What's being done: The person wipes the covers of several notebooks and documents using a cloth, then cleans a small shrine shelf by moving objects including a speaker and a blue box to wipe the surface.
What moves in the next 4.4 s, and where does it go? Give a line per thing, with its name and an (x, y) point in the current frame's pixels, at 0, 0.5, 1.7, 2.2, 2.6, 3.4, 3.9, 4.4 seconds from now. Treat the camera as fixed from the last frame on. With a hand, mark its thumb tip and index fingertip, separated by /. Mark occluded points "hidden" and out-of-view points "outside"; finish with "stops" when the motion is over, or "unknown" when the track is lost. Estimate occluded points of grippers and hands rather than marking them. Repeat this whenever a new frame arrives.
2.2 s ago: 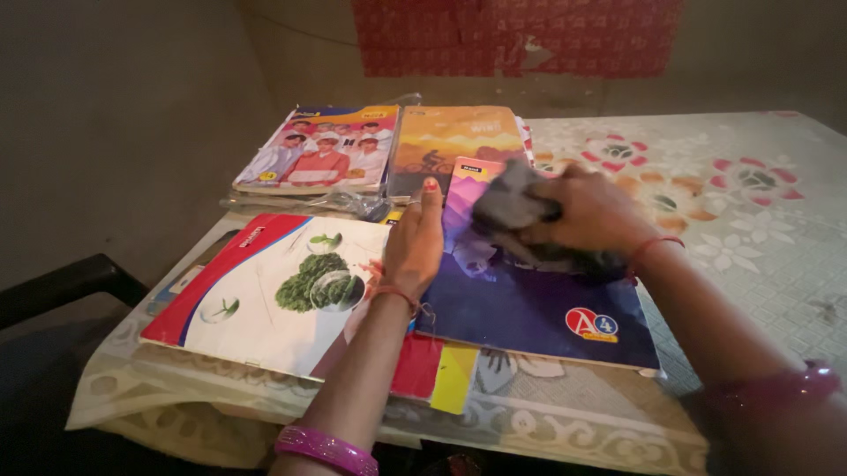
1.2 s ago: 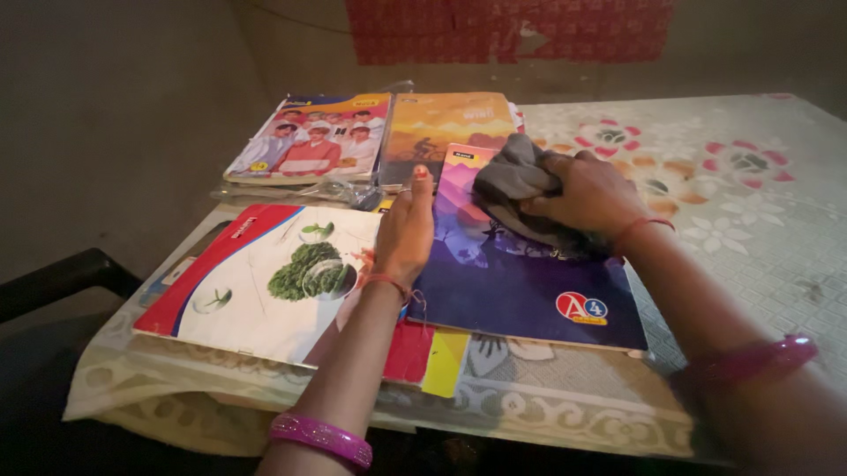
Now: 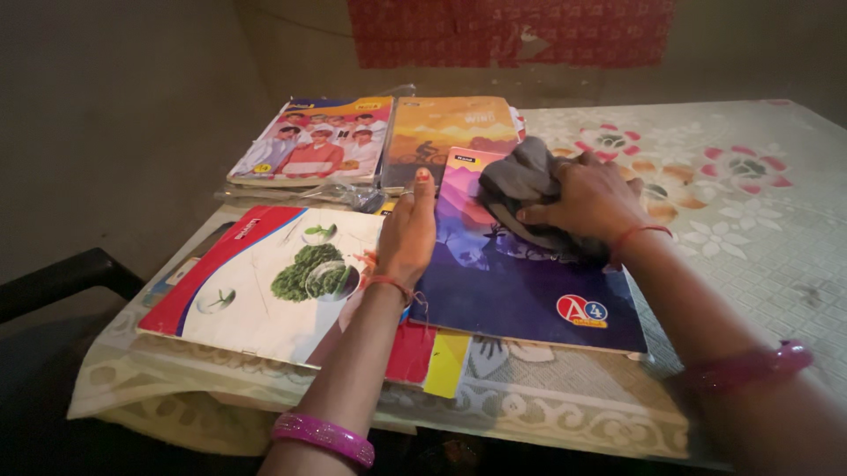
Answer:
dark grey cloth: (532, 198) (505, 216) (498, 240) (527, 216) (495, 219) (518, 198) (501, 202) (486, 203)
right hand: (522, 221)/(558, 185) (514, 228)/(504, 165) (502, 252)/(480, 213) (534, 220)/(525, 184) (492, 228)/(484, 186) (497, 219)/(502, 175) (486, 237)/(487, 183) (486, 256)/(468, 189)

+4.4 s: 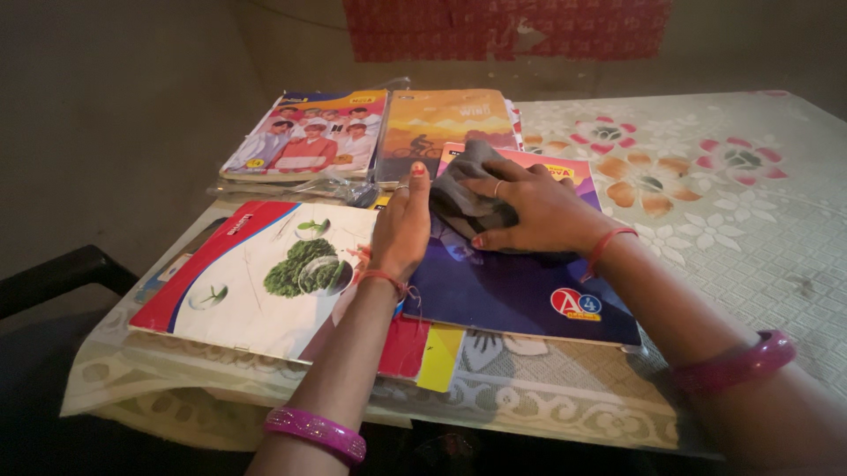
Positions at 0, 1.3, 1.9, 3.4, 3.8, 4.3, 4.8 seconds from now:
right hand: (481, 250)/(463, 182) (485, 245)/(476, 177) (485, 244)/(476, 177) (490, 241)/(480, 174) (489, 242)/(481, 175) (490, 242)/(481, 176) (487, 254)/(468, 191)

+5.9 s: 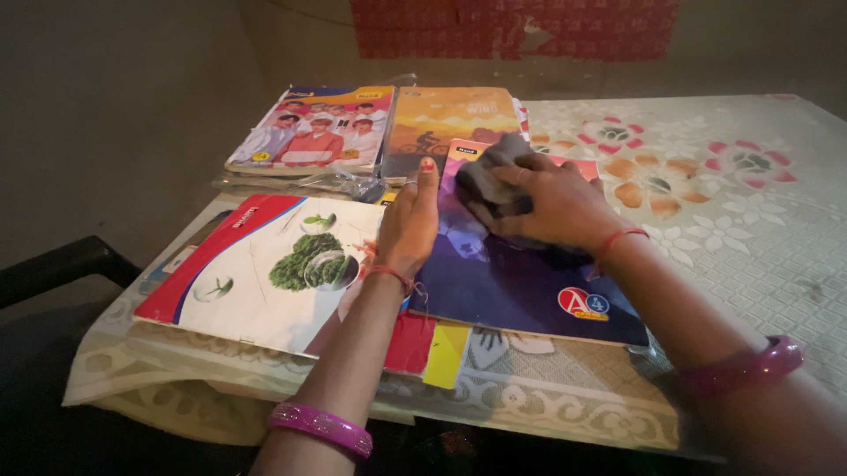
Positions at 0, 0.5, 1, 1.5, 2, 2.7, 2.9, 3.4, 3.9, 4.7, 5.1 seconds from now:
dark grey cloth: (506, 192) (528, 194) (489, 196) (485, 199) (483, 201) (485, 197) (504, 187) (581, 276) (839, 278) (786, 245) (786, 245)
purple and pink A4 notebook: (525, 247) (526, 248) (526, 248) (525, 247) (524, 249) (524, 247) (523, 244) (528, 223) (570, 161) (356, 188) (325, 232)
left hand: (426, 163)/(428, 164) (427, 162)/(429, 165) (427, 163)/(430, 166) (427, 165)/(431, 172) (425, 165)/(432, 168) (426, 162)/(428, 163) (422, 161)/(428, 164) (453, 169)/(431, 156) (486, 96)/(489, 93) (209, 154)/(151, 165) (394, 324)/(380, 218)
right hand: (501, 235)/(498, 173) (506, 226)/(508, 157) (496, 245)/(479, 180) (491, 247)/(473, 180) (493, 250)/(469, 189) (481, 247)/(469, 185) (500, 226)/(499, 168) (612, 320)/(553, 267) (705, 225)/(716, 154) (465, 195)/(466, 177) (444, 222)/(439, 213)

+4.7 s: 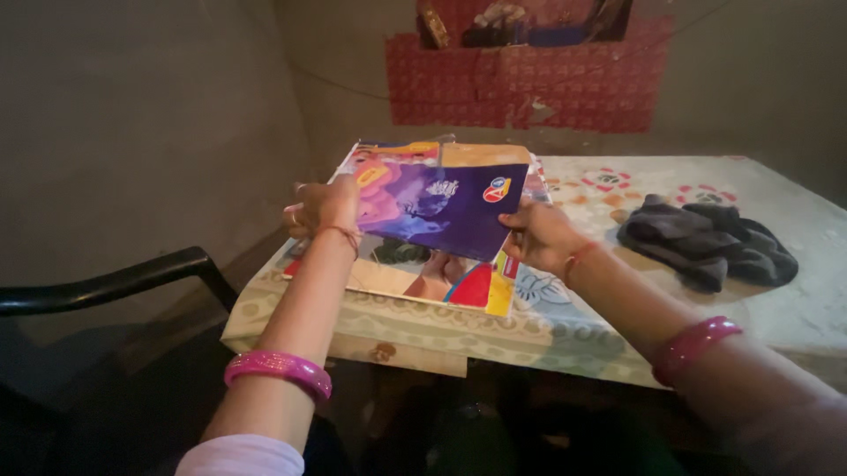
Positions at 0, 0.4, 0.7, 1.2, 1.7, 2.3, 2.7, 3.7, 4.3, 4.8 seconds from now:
purple and pink A4 notebook: (430, 206) (400, 239) (397, 241) (390, 241) stops
yellow notebook: (503, 280) (503, 280) (503, 280) (498, 261) (492, 264) (491, 263) (488, 264) (487, 259) (482, 258) (471, 291)
left hand: (349, 180)/(306, 186) (452, 297)/(437, 232) (439, 318)/(438, 240) (438, 313)/(435, 242) (440, 310)/(433, 246) (427, 307)/(438, 246) (428, 294)/(441, 253) (428, 294)/(440, 256) (423, 293)/(435, 254) (404, 240)/(392, 220)
right hand: (500, 215)/(500, 203) (482, 237)/(478, 232) (482, 245)/(492, 243) (524, 237)/(534, 215) (514, 243)/(521, 235) (513, 239)/(513, 227) (510, 240)/(509, 227) (502, 250)/(500, 238) (486, 269)/(482, 248) (464, 242)/(457, 218)

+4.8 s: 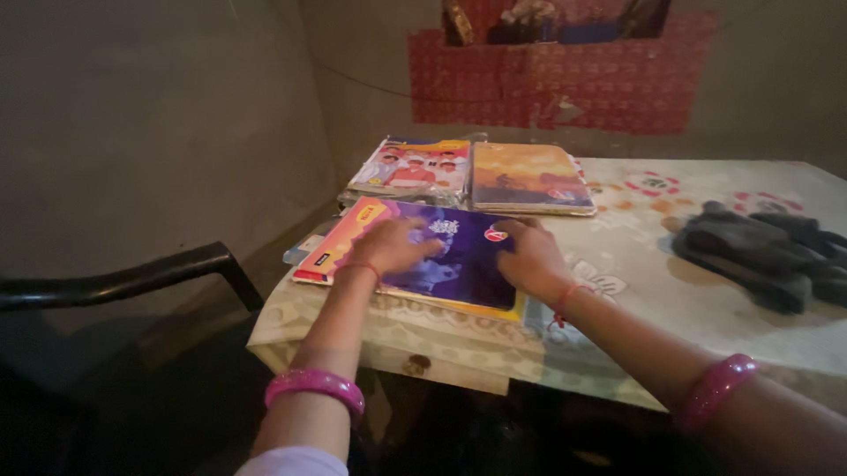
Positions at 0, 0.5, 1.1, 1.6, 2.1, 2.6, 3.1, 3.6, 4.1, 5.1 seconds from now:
purple and pink A4 notebook: (417, 251) (434, 250) (432, 249) (448, 255) (445, 272) (432, 260) (421, 261) (422, 260) (410, 259) (400, 257)
small blue booklet: (306, 246) (299, 246) (297, 252) (326, 158) (467, 184) (433, 247) (424, 247) (422, 249) (402, 247) (394, 247)
yellow notebook: (511, 307) (534, 251) (534, 251) (534, 251) (534, 251) (528, 273) (523, 295) (527, 280) (506, 281) (497, 275)
left hand: (438, 249)/(423, 226) (363, 214)/(350, 220) (330, 225)/(327, 227) (305, 109)/(295, 112) (402, 144)/(387, 147) (494, 255)/(457, 223) (491, 274)/(449, 224) (494, 273)/(451, 224) (512, 272)/(465, 225) (498, 277)/(474, 248)
right hand: (504, 253)/(496, 226) (378, 264)/(383, 238) (374, 265)/(382, 239) (404, 266)/(408, 239) (516, 184)/(509, 192) (515, 239)/(531, 239) (506, 251)/(511, 251) (526, 252)/(524, 248) (524, 254)/(516, 235) (516, 249)/(513, 234)

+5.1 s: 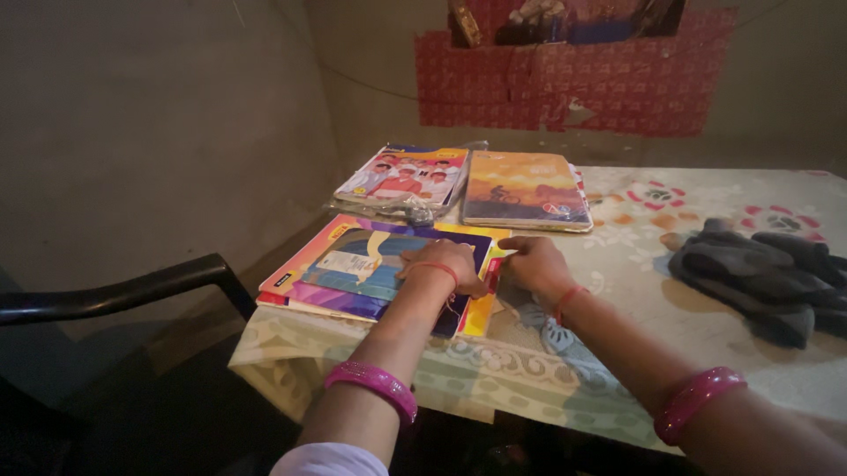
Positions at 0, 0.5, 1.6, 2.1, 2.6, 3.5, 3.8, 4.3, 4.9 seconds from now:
purple and pink A4 notebook: (380, 275) (386, 274) (372, 284) (376, 274) (379, 271) (371, 265) (372, 264) (364, 264) (364, 264)
small blue booklet: (373, 266) (373, 263) (356, 271) (364, 264) (357, 258) (357, 255) (360, 255) (369, 252) hidden
yellow notebook: (486, 291) (486, 301) (476, 324) (480, 294) (480, 298) (476, 291) (476, 288) (488, 288) (488, 288)
left hand: (481, 296)/(460, 264) (461, 229)/(445, 220) (448, 199)/(445, 195) (462, 261)/(433, 235) (470, 302)/(447, 258) (472, 287)/(439, 246) (470, 289)/(443, 248) (584, 241)/(569, 183) outside
right hand: (505, 264)/(504, 247) (482, 239)/(489, 223) (447, 249)/(455, 233) (490, 235)/(493, 223) (488, 262)/(485, 256) (494, 262)/(488, 245) (492, 268)/(486, 248) (639, 204)/(615, 187) outside

